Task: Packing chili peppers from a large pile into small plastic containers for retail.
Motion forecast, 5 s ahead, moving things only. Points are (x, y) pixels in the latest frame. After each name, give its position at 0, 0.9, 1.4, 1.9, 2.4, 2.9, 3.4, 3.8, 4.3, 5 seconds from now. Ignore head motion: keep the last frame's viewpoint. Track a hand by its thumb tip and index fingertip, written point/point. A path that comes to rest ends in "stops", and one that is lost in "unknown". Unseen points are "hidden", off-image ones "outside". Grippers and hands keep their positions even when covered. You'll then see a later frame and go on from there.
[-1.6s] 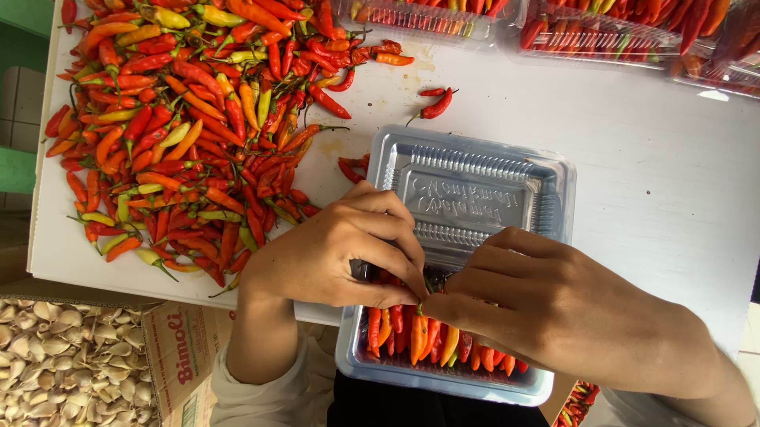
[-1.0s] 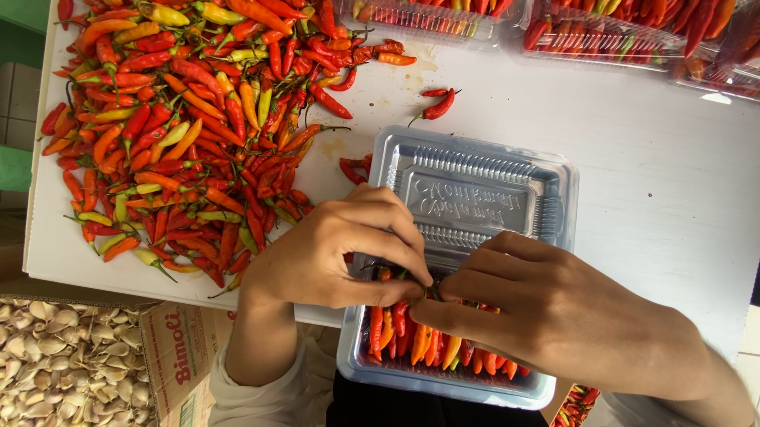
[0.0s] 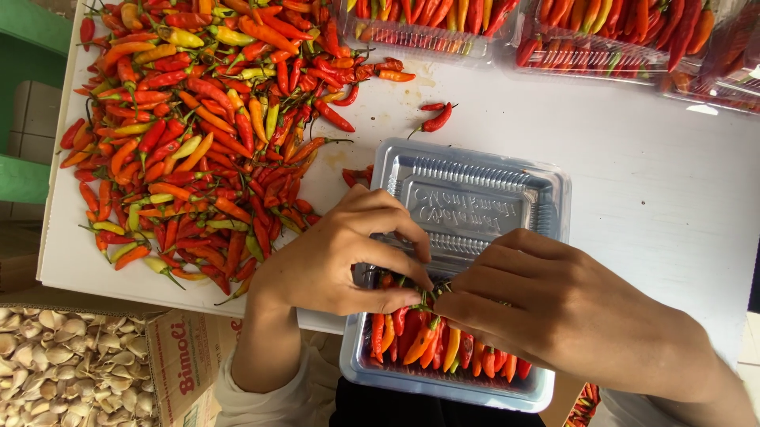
plump red chili pepper: (437, 120) (437, 120) (437, 120) (437, 120) (455, 116) (474, 113) (496, 125) (496, 125) (530, 133) (476, 409)
small red chili pepper: (432, 107) (432, 107) (432, 107) (432, 107) (432, 107) (432, 107) (436, 100) (440, 91) (445, 77) (433, 341)
left hand: (422, 302)/(426, 288) (418, 311)/(409, 298) (338, 180)/(352, 194) (314, 140)/(329, 113) (342, 138)/(347, 127) (351, 139)/(354, 132) (455, 113)/(461, 112) (446, 109)/(446, 96) (486, 93)/(467, 97) (420, 325)/(420, 333)
right hand: (455, 330)/(441, 309) (427, 340)/(448, 318) (436, 338)/(440, 313) (494, 254)/(476, 236) (446, 140)/(427, 128) (471, 125)/(464, 110) (488, 136)/(486, 125) (485, 135)/(490, 134) (520, 149)/(522, 134) outside

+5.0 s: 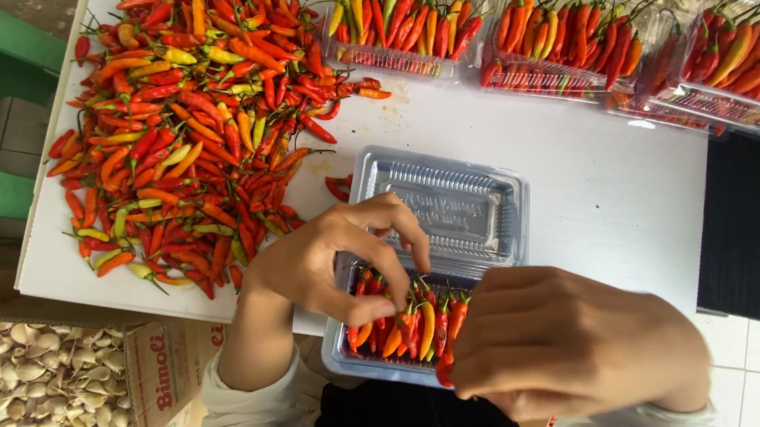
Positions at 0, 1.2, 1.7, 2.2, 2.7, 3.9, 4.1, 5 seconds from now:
plump red chili pepper: (445, 370) (421, 325) stops
left hand: (396, 302)/(396, 308) (415, 290)/(417, 290) (450, 308)/(433, 310) (432, 286)/(427, 280) (320, 138)/(331, 145) (301, 180)/(315, 167) (308, 178)/(317, 175) (244, 125)/(236, 120)
right hand: (490, 413)/(461, 398) (454, 294)/(434, 278) (476, 297)/(448, 260) (473, 304)/(451, 287) (451, 317)/(426, 292) (336, 172)/(337, 163) (333, 170)/(344, 159) (330, 177)/(346, 168)

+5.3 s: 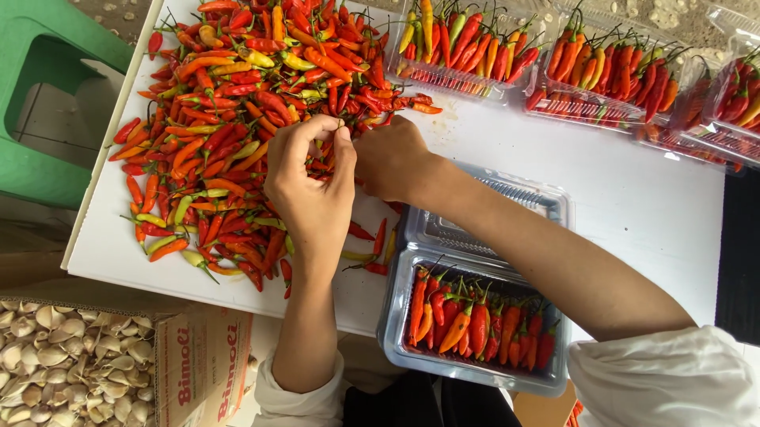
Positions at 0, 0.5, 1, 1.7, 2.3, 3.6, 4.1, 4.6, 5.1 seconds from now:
red chili pepper with green stem: (323, 148) (327, 177) (422, 300) (429, 311) (438, 314) (432, 327) stops
left hand: (340, 127)/(337, 122) (359, 142)/(358, 138) (435, 280)/(436, 277) (442, 289)/(440, 290) (448, 292)/(454, 287) (390, 179)/(376, 214) (380, 176)/(381, 197) (341, 267)/(344, 247) (346, 276)/(343, 269)
right hand: (367, 188)/(382, 178) (448, 189)/(446, 176) (486, 301)/(471, 285) (468, 293)/(459, 284) (477, 295)/(468, 281) (458, 301)/(468, 290) (458, 309)/(456, 292) (373, 274)/(383, 270) (354, 255)/(360, 266)

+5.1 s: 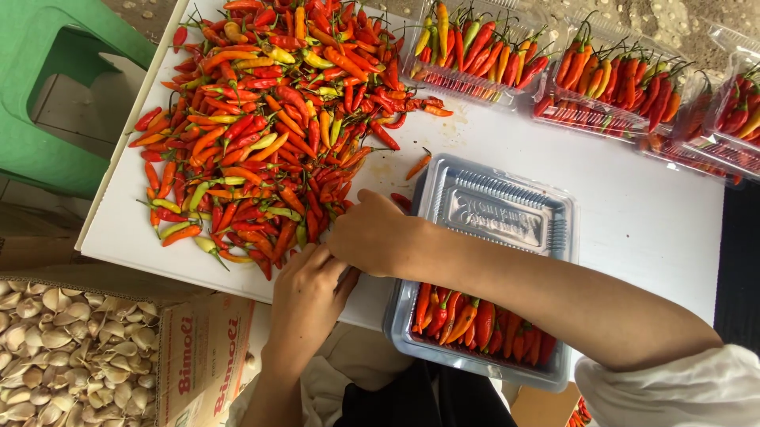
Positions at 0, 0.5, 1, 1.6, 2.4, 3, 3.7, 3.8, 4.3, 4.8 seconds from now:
orange-red chili pepper: (383, 257) (383, 257) (355, 254) (374, 249) (463, 299) (504, 342) (458, 314) (449, 310) (431, 306) (447, 297)
long red-orange chili pepper: hidden hidden hidden hidden (527, 293) (553, 334) (544, 341) stops
left hand: (353, 269)/(351, 262) (346, 259)/(342, 251) (346, 254)/(341, 251) (364, 252)/(361, 249) (486, 296)/(482, 286) (488, 337)/(488, 335) (440, 308)/(437, 308) (426, 292)/(426, 297) (430, 271)/(430, 279) (462, 263)/(460, 253)
right hand: (361, 250)/(366, 260) (378, 239)/(378, 242) (380, 225)/(382, 233) (414, 216)/(409, 210) (588, 307)/(561, 285) (603, 355)/(589, 349) (571, 320)/(540, 285) (575, 318)/(546, 282) (567, 316)/(537, 276) (561, 312)/(532, 270)

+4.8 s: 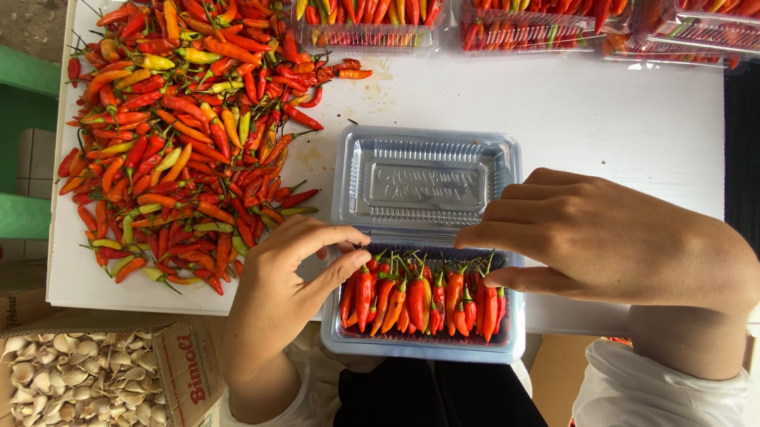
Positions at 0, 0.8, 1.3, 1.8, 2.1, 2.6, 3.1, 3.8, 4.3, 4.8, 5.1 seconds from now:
clear plastic clamshell container: (426, 243) (428, 243) (427, 243) (427, 240) (427, 241) (426, 267) (428, 283) (420, 301) (429, 303) stops
left hand: (365, 255)/(362, 244) (346, 173)/(340, 128) (347, 162)/(348, 132) (331, 167)/(337, 143) (328, 170)/(335, 132) (325, 216)/(338, 205) (365, 265)/(371, 218) (348, 281)/(353, 234) (392, 297)/(358, 250) (395, 300)/(344, 251) (394, 311)/(347, 259)
right hand: (490, 284)/(455, 242) (501, 183)/(497, 135) (497, 174)/(497, 134) (502, 175)/(496, 139) (501, 176)/(503, 127) (510, 243)/(502, 183) (507, 235)/(486, 215) (531, 355)/(473, 285) (490, 326)/(460, 246) (492, 326)/(462, 229) (496, 329)/(473, 251)

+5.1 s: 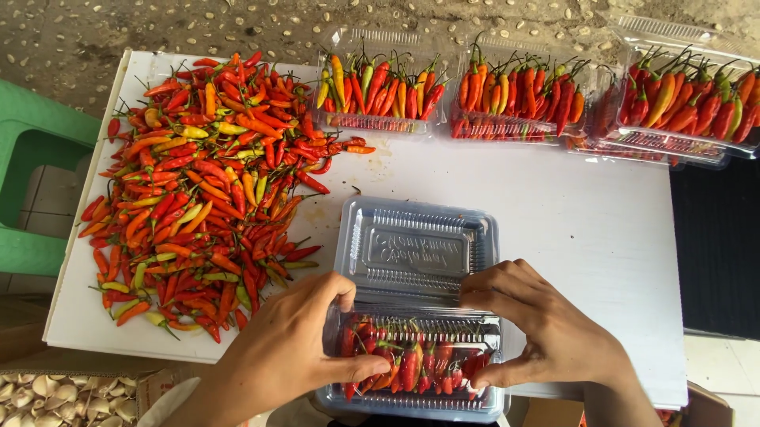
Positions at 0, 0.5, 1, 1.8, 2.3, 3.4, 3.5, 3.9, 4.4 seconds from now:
clear plastic clamshell container: (414, 362) (413, 360) (419, 306) (564, 125) (663, 40) (717, 23) (702, 17) outside outside
left hand: (383, 364)/(343, 312) (358, 348)/(342, 315) (346, 282)/(330, 279) (471, 36)/(472, 86) (485, 16)/(465, 21) outside/(482, 13) outside/(494, 12) (500, 1)/(495, 5) (468, 87)/(498, 60)
right hand: (474, 384)/(455, 311) (484, 347)/(476, 320) (522, 305)/(492, 252) (665, 159)/(629, 132) outside/(704, 62) outside outside outside outside/(750, 16)

